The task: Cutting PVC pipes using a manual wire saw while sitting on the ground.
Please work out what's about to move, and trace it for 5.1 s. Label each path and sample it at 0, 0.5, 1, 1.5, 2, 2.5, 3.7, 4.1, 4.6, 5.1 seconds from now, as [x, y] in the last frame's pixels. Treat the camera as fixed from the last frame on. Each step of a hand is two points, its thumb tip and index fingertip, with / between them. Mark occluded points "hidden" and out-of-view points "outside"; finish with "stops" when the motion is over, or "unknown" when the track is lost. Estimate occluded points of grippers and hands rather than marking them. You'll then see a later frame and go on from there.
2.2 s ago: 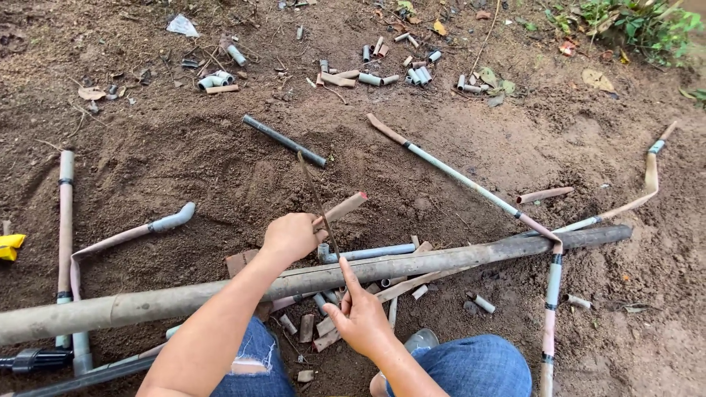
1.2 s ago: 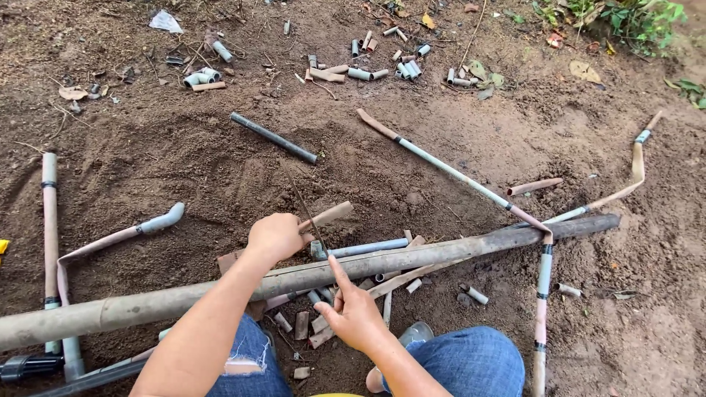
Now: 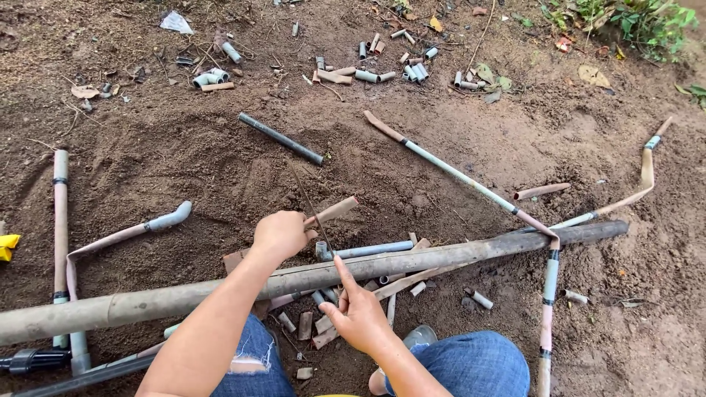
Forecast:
short pinkish-tan pipe piece: [323, 216] [335, 231] [342, 239] [333, 226] [334, 233] [344, 242] [329, 219] stops
thin saw blade with black handle: [316, 217] [327, 221] [330, 218] [324, 218] [325, 220] [335, 222] [323, 221] [324, 221] [322, 222] [328, 231]
left hand: [311, 234]/[297, 235] [322, 243]/[308, 245] [326, 250]/[313, 251] [321, 237]/[307, 241] [323, 248]/[308, 251] [324, 255]/[316, 254] [321, 231]/[306, 237] [321, 234]/[306, 239] stops

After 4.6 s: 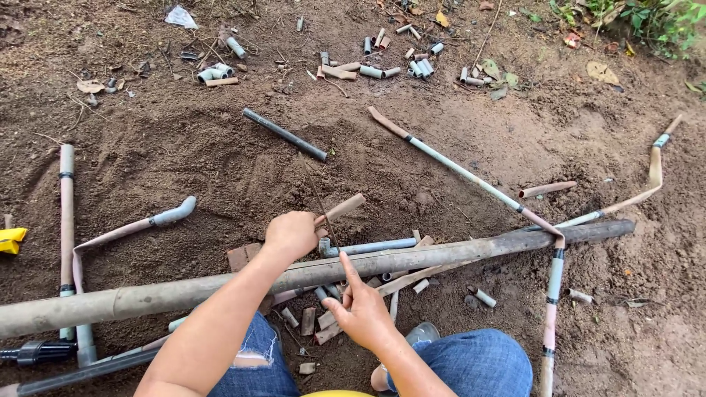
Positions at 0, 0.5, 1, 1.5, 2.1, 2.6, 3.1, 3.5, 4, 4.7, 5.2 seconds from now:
short pinkish-tan pipe piece: [331, 215] [329, 218] [328, 210] [329, 205] [331, 208] [337, 209] [321, 191] [323, 196] [322, 207] [265, 221] [308, 216]
thin saw blade with black handle: [325, 217] [332, 227] [331, 222] [329, 219] [325, 219] [330, 220] [315, 200] [315, 202] [313, 215] [260, 233] [300, 223]
left hand: [322, 232]/[308, 235] [326, 234]/[306, 238] [310, 230]/[307, 225] [320, 235]/[317, 218] [324, 222]/[316, 229] [330, 213]/[319, 237] [319, 201]/[314, 209] [316, 203]/[313, 213] [316, 214]/[311, 225] [260, 228]/[253, 248] [304, 220]/[300, 228]
right hand: [331, 303]/[344, 251] [333, 302]/[353, 249] [345, 300]/[356, 257] [353, 299]/[351, 266] [356, 296]/[361, 274] [358, 306]/[367, 276] [483, 331]/[496, 292] [494, 318]/[500, 283] [415, 297]/[419, 279] [426, 320]/[430, 305] unknown

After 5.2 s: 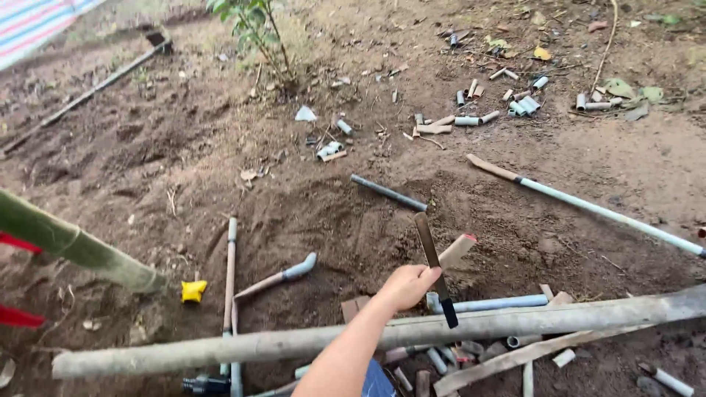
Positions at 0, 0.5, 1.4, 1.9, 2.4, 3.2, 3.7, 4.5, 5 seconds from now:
short pinkish-tan pipe piece: [443, 262] [461, 256] [437, 221] [427, 221] [432, 225] [426, 235] [427, 240] [420, 235] [416, 235]
thin saw blade with black handle: [436, 270] [454, 265] [439, 244] [509, 204] [529, 206] [447, 261] [437, 266] [436, 261] [432, 260]
left hand: [439, 267]/[437, 276] [458, 271]/[456, 278] [430, 226]/[448, 250] [418, 229]/[440, 239] [428, 236]/[434, 240] [424, 248]/[412, 243] [422, 249]/[414, 255] [415, 248]/[407, 248] [411, 247]/[406, 251]

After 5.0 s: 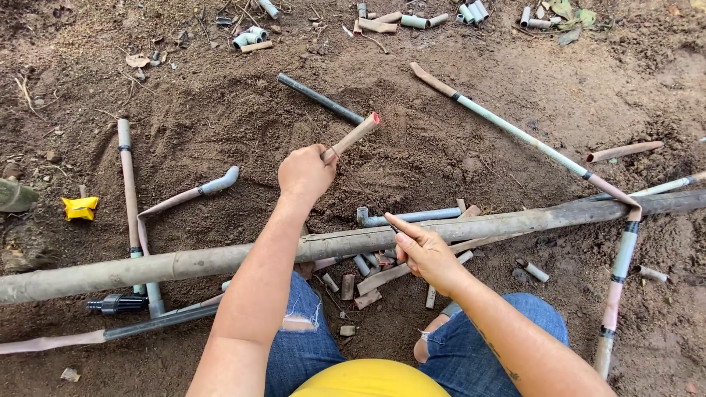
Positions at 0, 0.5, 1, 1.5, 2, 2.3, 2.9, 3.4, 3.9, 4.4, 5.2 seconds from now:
short pinkish-tan pipe piece: [339, 148] [337, 148] [342, 150] [364, 165] [355, 160] [366, 165] [384, 179] [368, 166] [371, 168] [374, 166] [361, 160]
thin saw blade with black handle: [353, 174] [354, 174] [357, 174] [368, 177] [362, 173] [365, 172] [371, 166] [368, 167] [366, 168] [368, 167] [362, 170]
left hand: [333, 161]/[327, 165] [332, 161]/[327, 167] [338, 160]/[331, 170] [355, 172]/[347, 180] [350, 169]/[344, 178] [358, 173]/[350, 181] [372, 180]/[362, 189] [365, 171]/[355, 181] [364, 178]/[357, 185] [364, 174]/[357, 182] [360, 171]/[352, 179]
right hand: [399, 233]/[389, 214] [400, 233]/[389, 214] [401, 231]/[390, 213] [402, 225]/[392, 208] stops

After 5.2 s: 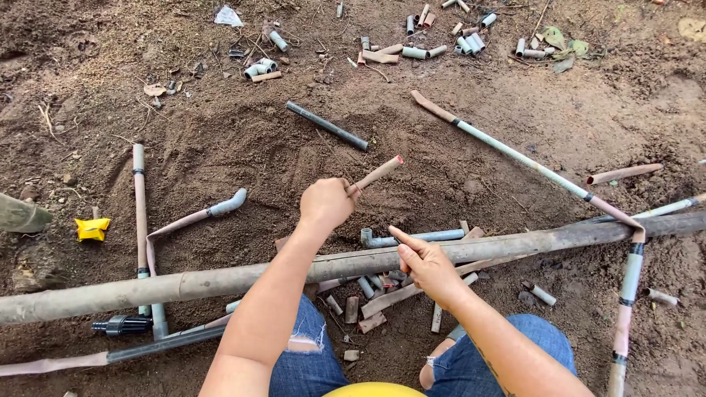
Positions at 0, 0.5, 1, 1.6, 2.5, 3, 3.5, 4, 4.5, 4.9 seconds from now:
short pinkish-tan pipe piece: [361, 184] [383, 204] [365, 189] [375, 194] [361, 183] [365, 192] [362, 186] [363, 190] [354, 185] [362, 192]
left hand: [360, 194]/[352, 202] [372, 204]/[363, 211] [366, 197]/[354, 204] [365, 200]/[357, 209] [355, 193]/[347, 201] [360, 200]/[350, 209] [358, 198]/[350, 203] [360, 199]/[350, 208] [355, 197]/[344, 202] [361, 203]/[351, 208]

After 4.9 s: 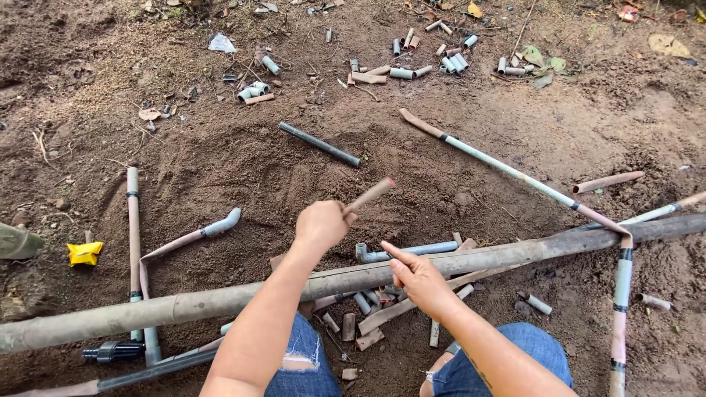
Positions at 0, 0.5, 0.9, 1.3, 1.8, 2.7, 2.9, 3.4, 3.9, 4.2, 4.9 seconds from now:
short pinkish-tan pipe piece: [354, 206] [369, 215] [363, 209] [362, 206] [365, 212] [368, 211] [372, 218] [368, 214] [356, 202] stops
left hand: [354, 217]/[344, 223] [362, 217]/[351, 226] [358, 214]/[349, 222] [359, 214]/[347, 221] [363, 221]/[354, 226] [361, 218]/[351, 228] [368, 225]/[356, 232] [365, 220]/[354, 229] [352, 215]/[346, 221] [351, 219]/[345, 219] [349, 215]/[340, 221]

